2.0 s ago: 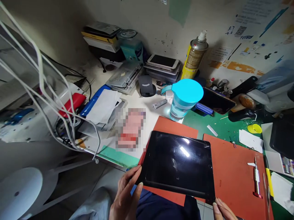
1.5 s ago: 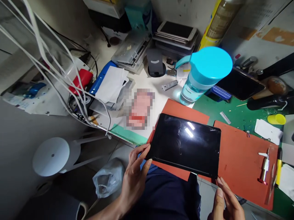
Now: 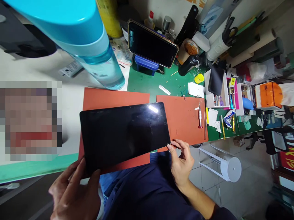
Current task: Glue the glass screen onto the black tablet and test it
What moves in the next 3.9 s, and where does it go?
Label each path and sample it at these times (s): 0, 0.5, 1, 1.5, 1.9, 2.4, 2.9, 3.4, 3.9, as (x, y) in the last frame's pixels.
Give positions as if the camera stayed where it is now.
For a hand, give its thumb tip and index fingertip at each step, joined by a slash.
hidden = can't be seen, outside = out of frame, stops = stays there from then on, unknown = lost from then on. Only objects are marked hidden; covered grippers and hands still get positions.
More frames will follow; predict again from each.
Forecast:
black tablet with glass screen: (129, 135) (130, 134) (130, 133) (133, 133) (133, 134) (130, 133) (128, 137) (123, 136) (124, 152)
left hand: (98, 166)/(82, 158) (98, 169)/(82, 160) (94, 170)/(84, 158) (90, 179)/(81, 165) (90, 180)/(82, 165) (69, 171)/(47, 152) (80, 137)/(69, 123) (62, 141)/(33, 119) unknown
right hand: (171, 146)/(174, 141) (170, 145)/(175, 140) (169, 144)/(176, 138) (167, 146)/(176, 138) (167, 146)/(176, 139) (171, 135)/(175, 127) (164, 124)/(170, 115) (165, 131)/(173, 116) (173, 144)/(179, 130)

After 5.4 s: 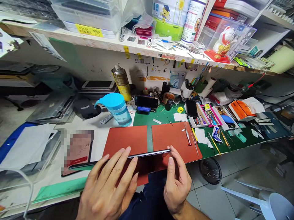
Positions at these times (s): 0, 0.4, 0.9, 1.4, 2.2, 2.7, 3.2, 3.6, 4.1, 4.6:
black tablet with glass screen: (129, 164) (129, 165) (129, 167) (129, 170) (128, 167) (129, 166) (131, 161) (135, 156) (132, 156) (139, 158)
left hand: (133, 169)/(137, 159) (133, 170)/(137, 159) (131, 173)/(136, 162) (130, 177)/(134, 168) (132, 173)/(134, 165) (132, 171)/(134, 162) unknown
right hand: (172, 161)/(171, 151) (173, 163)/(171, 153) (174, 165)/(172, 156) (173, 166)/(171, 159) (172, 165)/(174, 154) (152, 165)/(154, 152) (151, 162)/(153, 155) (153, 158)/(154, 153) (150, 157)/(152, 152) (156, 161)/(157, 149)

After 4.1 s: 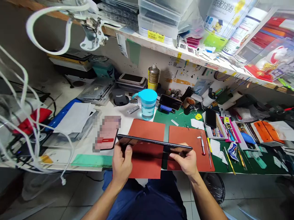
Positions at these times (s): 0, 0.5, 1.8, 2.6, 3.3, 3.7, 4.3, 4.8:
black tablet with glass screen: (153, 149) (159, 152) (166, 160) (161, 158) (166, 158) (166, 157) (165, 158) (168, 157)
left hand: (129, 144)/(129, 139) (146, 128)/(144, 128) (159, 147)/(159, 136) (145, 196)/(141, 186) (168, 197)/(169, 198) (159, 198)/(165, 192) (155, 195)/(154, 174) (170, 194)/(177, 186)
right hand: (169, 154)/(171, 150) (177, 159)/(177, 148) (172, 194)/(171, 182) (186, 191)/(188, 182) (186, 186)/(187, 181) stops

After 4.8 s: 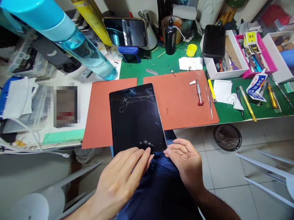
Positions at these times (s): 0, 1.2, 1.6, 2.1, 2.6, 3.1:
black tablet with glass screen: (137, 120) (140, 121) (142, 120) (145, 119) (144, 118) (142, 119)
left hand: (145, 159)/(150, 151) (154, 161)/(159, 153) (155, 160)/(159, 152) (154, 160)/(160, 153) (154, 161)/(159, 154) (149, 164)/(158, 155)
right hand: (166, 150)/(173, 142) (167, 147)/(171, 144) (168, 147)/(170, 145) (168, 149)/(170, 145) (178, 146)/(175, 144) (183, 144)/(174, 144)

